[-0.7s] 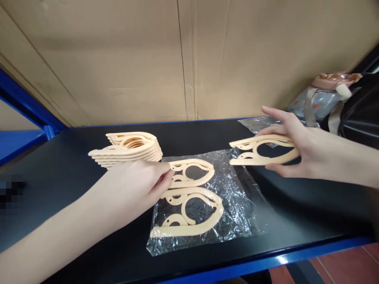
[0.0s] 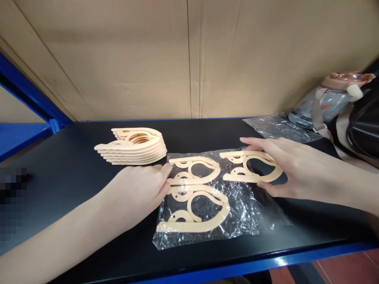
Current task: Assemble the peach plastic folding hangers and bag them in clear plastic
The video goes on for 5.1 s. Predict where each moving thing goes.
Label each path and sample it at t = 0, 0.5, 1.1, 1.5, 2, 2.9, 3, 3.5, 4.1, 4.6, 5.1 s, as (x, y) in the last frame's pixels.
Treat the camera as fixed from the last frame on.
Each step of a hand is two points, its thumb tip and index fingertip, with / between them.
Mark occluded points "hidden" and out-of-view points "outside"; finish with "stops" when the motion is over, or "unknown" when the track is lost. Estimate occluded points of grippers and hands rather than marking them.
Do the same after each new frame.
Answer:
peach plastic folding hanger: (252, 166) (233, 169) (213, 167) (207, 165) (203, 167) (202, 167) (202, 167) (202, 168) (202, 167) (209, 157) (209, 157)
clear plastic bag with hangers: (214, 197) (222, 196) stops
left hand: (164, 176)/(161, 183) (173, 173)/(174, 165) (170, 167)/(174, 163) (170, 163)/(176, 158) (175, 161)/(178, 162) (171, 161)/(176, 161) (170, 162)/(176, 162) (171, 164)/(184, 160) (166, 171)/(190, 156) (158, 150)/(165, 120) (123, 142)/(128, 125)
right hand: (258, 183)/(242, 141) (243, 182)/(229, 143) (236, 175)/(229, 135) (230, 174)/(222, 143) (228, 173)/(220, 145) (226, 171)/(218, 145) (227, 172)/(218, 145) (227, 170)/(218, 146) (233, 163)/(223, 151) (248, 148)/(238, 141) (245, 151)/(237, 147)

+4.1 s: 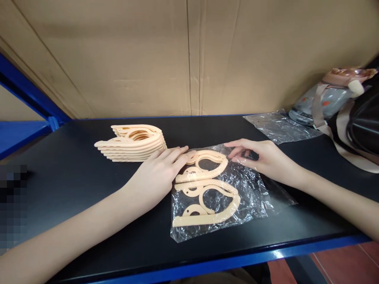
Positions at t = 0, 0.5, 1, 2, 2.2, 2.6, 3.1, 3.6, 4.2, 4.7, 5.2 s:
peach plastic folding hanger: (202, 164) (206, 154) stops
peach plastic folding hanger: (130, 136) (130, 136) (132, 135) (209, 144) (228, 165) (269, 135) (280, 172) (242, 179) (229, 185) (217, 185) (215, 185)
clear plastic bag with hangers: (223, 191) (224, 191) (224, 191) (224, 191) (224, 191) (224, 191) (221, 188) (227, 174) stops
left hand: (166, 168)/(191, 153) (159, 146)/(165, 117) (123, 139)/(127, 122) (203, 167)/(196, 128) (221, 184)/(218, 149) (213, 186)/(212, 136) (179, 230)/(191, 179) (198, 203)/(205, 166) (181, 201)/(180, 202) (183, 199)/(181, 204) (181, 199)/(179, 207)
right hand: (233, 160)/(223, 147) (248, 144)/(238, 138) (245, 147)/(237, 144) (240, 171)/(237, 142) (234, 188)/(230, 153) (267, 154)/(264, 115) (287, 189)/(269, 146) (259, 197)/(240, 155) (259, 191)/(239, 157) (248, 192)/(229, 161) (245, 193)/(227, 162)

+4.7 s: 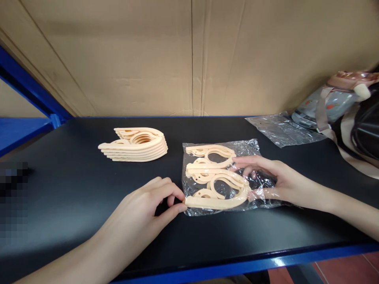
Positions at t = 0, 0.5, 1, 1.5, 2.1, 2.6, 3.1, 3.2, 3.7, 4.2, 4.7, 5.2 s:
peach plastic folding hanger: (133, 138) (133, 138) (133, 138) (133, 138) (135, 136) (209, 152) (229, 157) (240, 149) (286, 158) (268, 158) (270, 163) (239, 164)
left hand: (183, 201)/(181, 206) (181, 202)/(179, 210) (175, 202)/(175, 213) (145, 158)/(146, 134) (137, 147)/(137, 119) (207, 170)/(210, 126) (225, 178)/(226, 138) (216, 176)/(220, 139) (189, 187)/(200, 163) (193, 186)/(205, 164) stops
right hand: (249, 196)/(231, 164) (247, 197)/(229, 165) (245, 193)/(231, 163) (258, 166)/(247, 145) (263, 158)/(254, 140) (235, 176)/(228, 127) (236, 177)/(225, 131) (247, 169)/(238, 125) (289, 173)/(278, 139) (273, 173)/(264, 139) (274, 176)/(266, 146) (255, 179)/(241, 138)

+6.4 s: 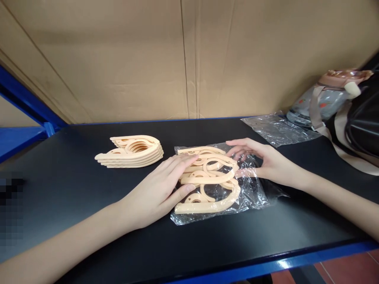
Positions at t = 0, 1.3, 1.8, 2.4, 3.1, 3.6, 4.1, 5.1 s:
clear plastic bag with hangers: (221, 184) (225, 179) (222, 182) (214, 176) (211, 175) (206, 160) (197, 128) (191, 129)
clear plastic bag: (277, 129) (277, 129) (277, 129) (277, 129) (277, 129) (277, 129) (277, 129) (269, 199)
left hand: (194, 185)/(200, 159) (245, 221)/(244, 186) (252, 246)/(250, 192) (240, 205)/(246, 196) (224, 202)/(231, 194) (214, 183)/(221, 167) (203, 140)/(203, 137) (222, 163)/(220, 148)
right hand: (236, 175)/(226, 144) (247, 150)/(241, 133) (228, 140)/(225, 130) (221, 161)/(209, 142) (214, 164)/(204, 146) (208, 149)/(198, 136) unknown

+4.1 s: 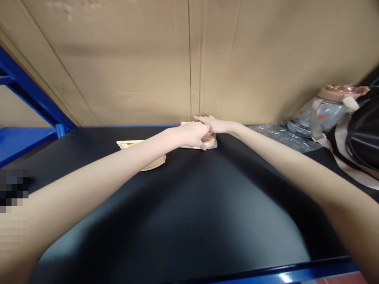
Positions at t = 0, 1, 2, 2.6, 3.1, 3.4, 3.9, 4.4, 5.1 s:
peach plastic folding hanger: (130, 145) (130, 145) (130, 145) (130, 145) (130, 145) (130, 145) (130, 145) (132, 153) (203, 183)
clear plastic bag: (285, 138) (267, 209) (212, 206) (209, 202) (209, 206) (214, 208) (193, 201) (202, 207) (202, 229)
left hand: (205, 147)/(205, 143) (223, 171)/(220, 156) (179, 235)/(190, 177) (180, 233)/(187, 169) (181, 240)/(187, 173) (173, 208)/(175, 137) (132, 164)/(138, 136) (137, 153)/(140, 131) (200, 197)/(210, 151)

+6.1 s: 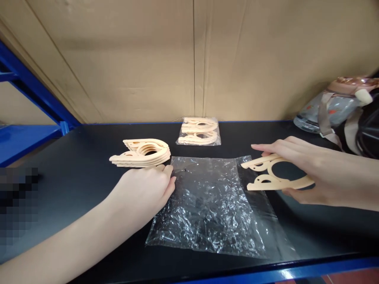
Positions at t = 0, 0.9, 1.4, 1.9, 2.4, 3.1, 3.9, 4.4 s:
peach plastic folding hanger: (277, 173) (237, 171) (233, 170) (230, 175) (219, 172) (205, 175) (202, 181) (201, 181)
clear plastic bag: (213, 207) (216, 206) (216, 205) (213, 209) (213, 209) (213, 211) (227, 218) (226, 217)
left hand: (173, 175)/(163, 181) (173, 178)/(165, 178) (175, 178)/(178, 168) (179, 177)/(184, 168) (183, 178)/(185, 165) (194, 188)/(191, 162) (194, 197)/(198, 164) (196, 198)/(202, 167)
right hand: (281, 183)/(254, 147) (253, 186)/(237, 151) (246, 184)/(231, 153) (248, 187)/(230, 153) (236, 186)/(228, 151) (232, 178)/(225, 157) (238, 179)/(225, 158) (241, 181)/(225, 158)

